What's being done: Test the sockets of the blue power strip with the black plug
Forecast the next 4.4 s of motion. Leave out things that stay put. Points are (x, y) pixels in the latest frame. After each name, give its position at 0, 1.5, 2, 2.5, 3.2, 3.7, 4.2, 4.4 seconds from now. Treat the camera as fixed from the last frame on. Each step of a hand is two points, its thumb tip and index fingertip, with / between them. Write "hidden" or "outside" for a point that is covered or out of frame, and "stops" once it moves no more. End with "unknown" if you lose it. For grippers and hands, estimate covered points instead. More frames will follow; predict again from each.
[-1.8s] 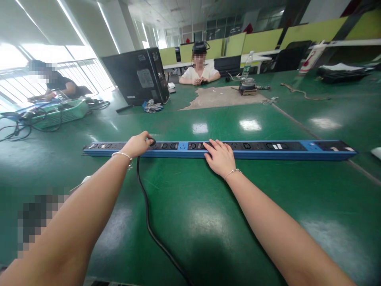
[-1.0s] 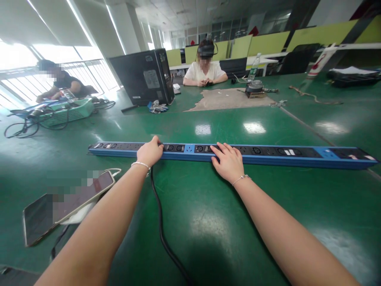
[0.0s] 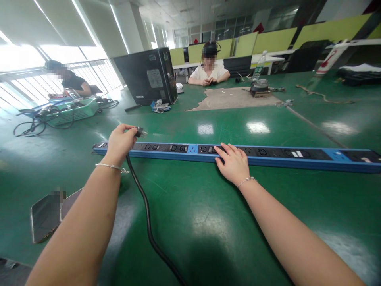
black plug with cable: (138, 132) (190, 147) (192, 147) (192, 149) (191, 153) (190, 151) (192, 149) (193, 147)
left hand: (138, 132)/(139, 131) (193, 144)/(191, 144) (197, 144)/(192, 146) (191, 155)/(194, 142) (187, 157)/(192, 142) (188, 155)/(188, 144) stops
right hand: (218, 158)/(215, 149) (218, 158)/(214, 149) (217, 158)/(217, 147) (215, 159)/(213, 146) (192, 159)/(192, 144) (189, 149)/(189, 146) (189, 149)/(192, 141) (189, 147)/(193, 142)

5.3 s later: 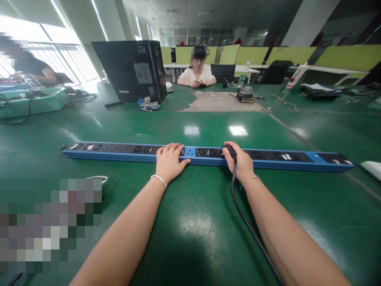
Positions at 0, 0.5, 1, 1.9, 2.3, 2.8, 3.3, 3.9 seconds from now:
black plug with cable: (229, 149) (224, 152) (225, 154) (281, 151) (274, 151) (272, 155) (273, 155) (312, 153)
right hand: (224, 149)/(224, 144) (220, 153)/(220, 146) (220, 154)/(220, 147) (281, 150)/(282, 145) (271, 151)/(270, 144) (268, 156)/(267, 148) (268, 155)/(268, 147) (312, 154)/(309, 150)

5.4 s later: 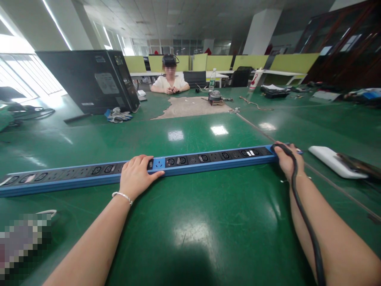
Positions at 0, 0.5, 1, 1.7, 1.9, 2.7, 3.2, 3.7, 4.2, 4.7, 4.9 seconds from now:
black plug with cable: hidden (276, 148) (273, 148) (269, 147) (269, 148) (276, 145) (243, 149) (240, 149) (239, 150) (238, 149) (241, 151)

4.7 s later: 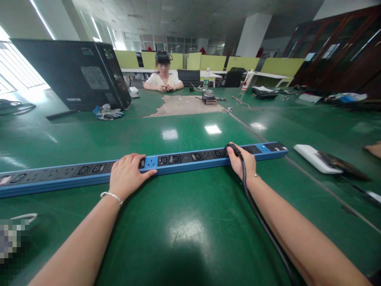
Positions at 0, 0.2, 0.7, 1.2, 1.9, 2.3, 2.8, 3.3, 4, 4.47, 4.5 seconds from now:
black plug with cable: (230, 148) (232, 149) (231, 150) (202, 154) (187, 153) (189, 156) (188, 156) (188, 156) (165, 172) (137, 157) (139, 157)
left hand: (155, 169)/(144, 156) (154, 169)/(144, 156) (155, 169)/(144, 156) (155, 170)/(145, 157) (155, 170)/(145, 157) (155, 170)/(145, 157) (154, 170)/(144, 156) (139, 175)/(130, 156) (168, 178)/(168, 162) (139, 160)/(140, 151) (140, 160)/(141, 151)
right hand: (229, 149)/(230, 144) (230, 149)/(229, 146) (227, 152)/(229, 146) (202, 153)/(202, 145) (183, 153)/(185, 151) (184, 158)/(188, 151) (184, 159)/(187, 148) (184, 158)/(186, 152) (161, 171)/(162, 163) (176, 165)/(171, 152) (177, 165)/(172, 152)

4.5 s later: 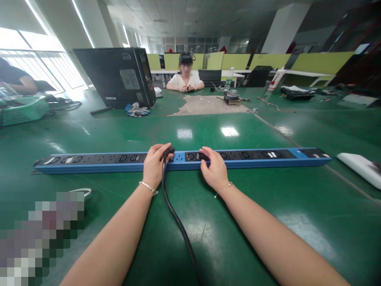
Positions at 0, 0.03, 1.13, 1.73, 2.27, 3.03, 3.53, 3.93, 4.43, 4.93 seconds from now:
black plug with cable: (169, 151) (170, 151) (179, 159) (179, 160) (143, 145) (141, 155) (141, 159) (141, 159) (175, 153) (179, 158)
left hand: (171, 153)/(171, 145) (172, 154)/(172, 146) (182, 160)/(184, 152) (183, 161)/(183, 153) (149, 147)/(145, 141) (145, 157)/(143, 150) (146, 161)/(147, 155) (145, 160)/(147, 154) (176, 155)/(178, 148) (182, 157)/(185, 151)

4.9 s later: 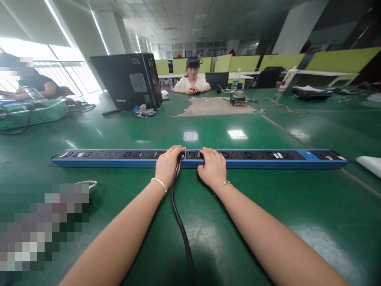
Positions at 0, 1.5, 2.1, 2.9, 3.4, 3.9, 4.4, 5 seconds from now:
black plug with cable: (180, 156) (190, 161) (216, 148) (213, 149) (207, 149) stops
left hand: (182, 155)/(186, 149) (186, 161)/(186, 151) (190, 164)/(187, 152) (191, 164)/(186, 149) (183, 162)/(179, 148) stops
right hand: (203, 164)/(199, 152) (188, 168)/(184, 157) (218, 150)/(215, 144) (215, 152)/(212, 145) (208, 153)/(206, 145) (208, 151)/(206, 144) (206, 152)/(204, 144) (202, 148)/(201, 144)

